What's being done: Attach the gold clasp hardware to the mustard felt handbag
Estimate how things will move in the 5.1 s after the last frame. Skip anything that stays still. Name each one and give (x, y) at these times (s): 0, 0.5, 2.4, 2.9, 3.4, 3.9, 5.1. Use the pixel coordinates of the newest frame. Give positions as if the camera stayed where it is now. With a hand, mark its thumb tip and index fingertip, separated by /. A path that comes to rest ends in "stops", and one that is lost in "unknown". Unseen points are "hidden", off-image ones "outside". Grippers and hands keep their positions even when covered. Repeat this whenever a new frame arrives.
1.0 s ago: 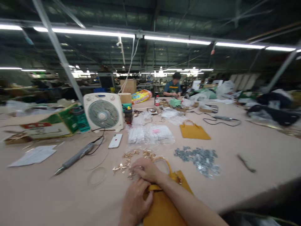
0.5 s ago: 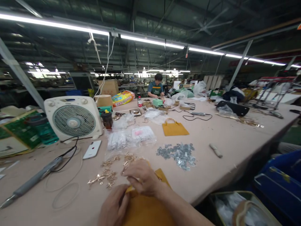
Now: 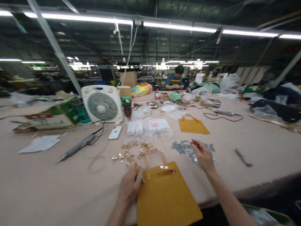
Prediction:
thin roll of tape: (97, 164) (97, 164) (97, 164) (97, 164) (97, 164) (108, 178) (106, 182)
left hand: (142, 171)/(143, 173) (146, 186)/(149, 183) unknown
right hand: (192, 145)/(191, 140) (157, 151)/(154, 147) (95, 175)/(90, 170) (98, 173)/(100, 169) (99, 174)/(98, 175) (118, 187)/(115, 189) (119, 184)/(120, 185)

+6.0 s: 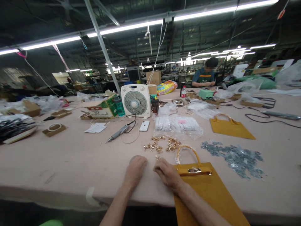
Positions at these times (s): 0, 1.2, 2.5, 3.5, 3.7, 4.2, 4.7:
gold clasp piece: (158, 158) (213, 153) (209, 153) (204, 152) (203, 152) (207, 153) (209, 157)
left hand: (145, 162)/(147, 163) (201, 155)/(203, 154) (210, 156)/(213, 154) (207, 154)/(206, 148) (206, 153)/(204, 148) (208, 156)/(207, 149) (210, 156)/(213, 151)
right hand: (156, 169)/(154, 172) (220, 150)/(217, 152) (216, 151)/(212, 149) (211, 151)/(206, 148) (210, 151)/(205, 149) (214, 151)/(209, 154) (215, 151)/(211, 158)

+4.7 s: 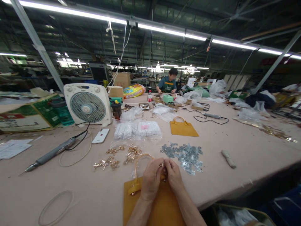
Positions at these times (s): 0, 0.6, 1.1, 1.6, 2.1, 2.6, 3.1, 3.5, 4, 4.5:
mustard felt handbag panel: (156, 205) (156, 205) (156, 205) (156, 205) (156, 205) (156, 205) (156, 205) (156, 205) (156, 218) (149, 222)
gold clasp piece: (163, 164) (162, 162) (160, 159) (158, 161) (156, 163) (159, 164) (162, 164) (161, 164) (165, 161) (155, 184)
left hand: (160, 166)/(163, 160) (161, 165)/(160, 161) (157, 163)/(159, 157) (157, 164)/(158, 158) (156, 162)/(157, 160) (158, 164)/(161, 161) (159, 166)/(162, 160) (158, 169)/(162, 160) (147, 194)/(145, 188) (127, 189)/(131, 185)
right hand: (165, 160)/(163, 167) (163, 162)/(159, 161) (166, 159)/(165, 155) (162, 162)/(160, 162) (160, 164)/(158, 165) (163, 161)/(160, 164) (167, 160)/(160, 165) (161, 166)/(161, 160) (163, 163)/(166, 160) (154, 190)/(155, 182)

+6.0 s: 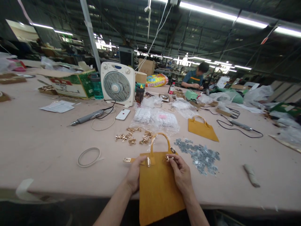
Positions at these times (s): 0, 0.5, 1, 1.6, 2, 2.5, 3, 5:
gold clasp piece: (168, 158) (165, 159) (163, 161) (161, 162) (161, 162) (160, 162) (159, 160) hidden
right hand: (171, 160)/(168, 156) (167, 160)/(164, 157) (165, 163)/(162, 160) (163, 164)/(161, 161) (163, 164)/(160, 162) (162, 162)/(160, 162) (163, 164)/(157, 159) unknown

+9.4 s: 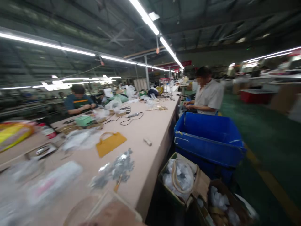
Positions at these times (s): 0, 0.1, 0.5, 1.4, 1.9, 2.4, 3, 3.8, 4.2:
small silver backing plate: hidden hidden hidden hidden (128, 169) (127, 168) outside stops

